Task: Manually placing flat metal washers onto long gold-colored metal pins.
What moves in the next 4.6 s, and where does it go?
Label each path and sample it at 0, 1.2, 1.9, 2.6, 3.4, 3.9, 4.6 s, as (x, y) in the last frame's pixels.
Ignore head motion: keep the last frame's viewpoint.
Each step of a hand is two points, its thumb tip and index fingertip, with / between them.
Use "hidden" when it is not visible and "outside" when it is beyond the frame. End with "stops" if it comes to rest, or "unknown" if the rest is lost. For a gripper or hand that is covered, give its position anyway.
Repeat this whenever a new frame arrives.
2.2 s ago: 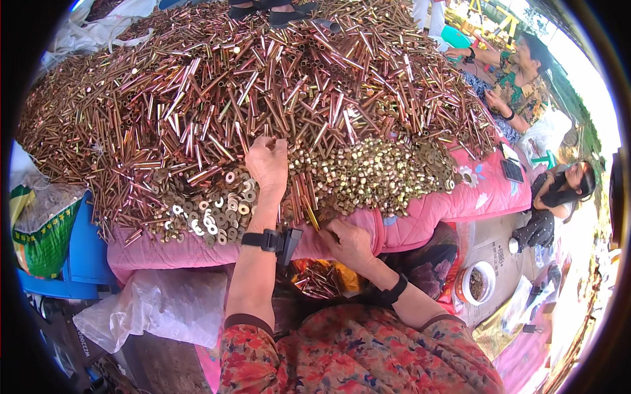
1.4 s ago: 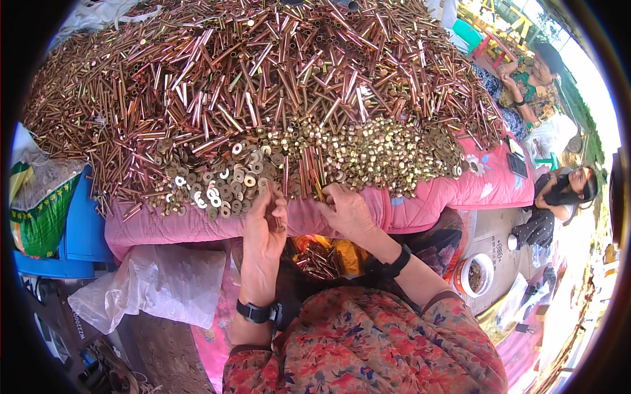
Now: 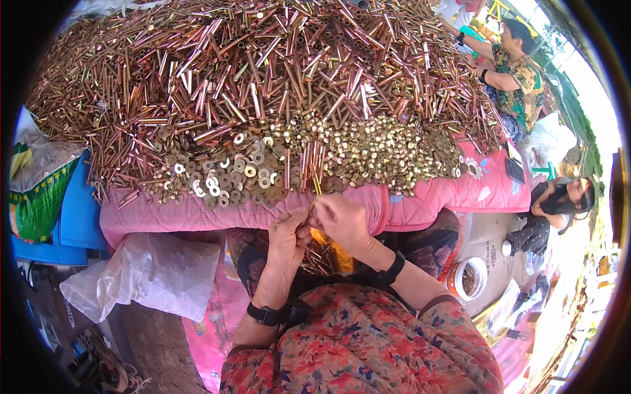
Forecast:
long gold metal pin: (310, 209) (314, 203) (313, 208) (308, 218) (313, 223) (314, 224) hidden
small gold nut: hidden hidden hidden (328, 196) (323, 218) (321, 221) hidden
left hand: (303, 209)/(304, 209) (310, 209)/(312, 203) (305, 211)/(308, 213) (304, 214)/(305, 218) (309, 222)/(310, 224) (308, 223)/(308, 225) (304, 172)/(303, 169)
right hand: (321, 203)/(323, 200) (323, 223)/(323, 217) (346, 195)/(351, 190) (338, 199)/(332, 192) (328, 209)/(330, 209) (325, 217)/(336, 215) (333, 202)/(344, 204)

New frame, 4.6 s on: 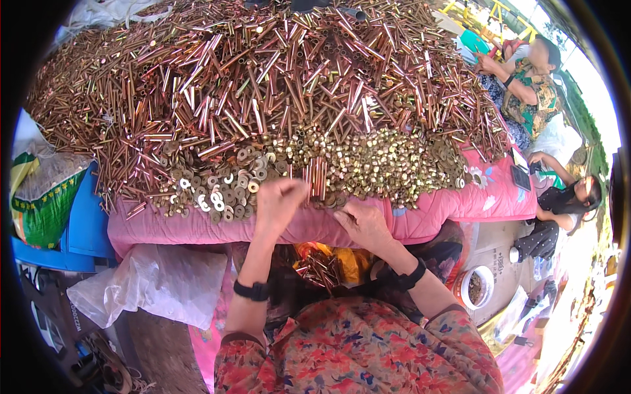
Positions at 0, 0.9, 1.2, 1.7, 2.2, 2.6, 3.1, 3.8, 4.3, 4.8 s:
long gold metal pin: hidden (281, 112) (277, 143) (307, 198) (303, 201) (299, 196) (291, 207) (305, 216) (308, 219) (315, 218)
copper-colored metal sleeve: hidden hidden hidden hidden (368, 112) (311, 184) (328, 193) stops
left hand: (306, 188)/(305, 185) (291, 121)/(285, 124) (278, 148)/(284, 154) (301, 205)/(299, 217) (297, 209)/(297, 219) (288, 207)/(290, 205) (282, 218)/(283, 218) (295, 226)/(295, 230) (298, 227)/(300, 229) (308, 223)/(309, 226)
right hand: (335, 218)/(346, 218) (336, 214)/(343, 212) (354, 187)/(355, 181) (338, 157)/(341, 151) (367, 128)/(373, 122) (348, 178)/(337, 169) (357, 189)/(350, 181) (329, 203)/(334, 195) (337, 209)/(335, 199) (341, 201)/(339, 195)

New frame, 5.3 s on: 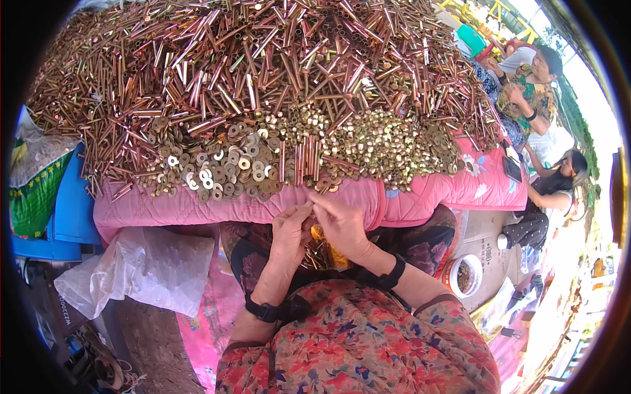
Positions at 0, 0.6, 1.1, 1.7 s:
long gold metal pin: (309, 204) (298, 191) (292, 214) (271, 205)
copper-colored metal sleeve: (341, 164) (318, 181) (301, 212) (259, 201)
left hand: (308, 203)/(313, 208) (288, 198)/(290, 199) (284, 202)/(289, 199) (267, 209)/(266, 213)
right hand: (315, 208)/(314, 196) (340, 181)/(334, 173) (324, 207)/(318, 200) (292, 186)/(293, 181)

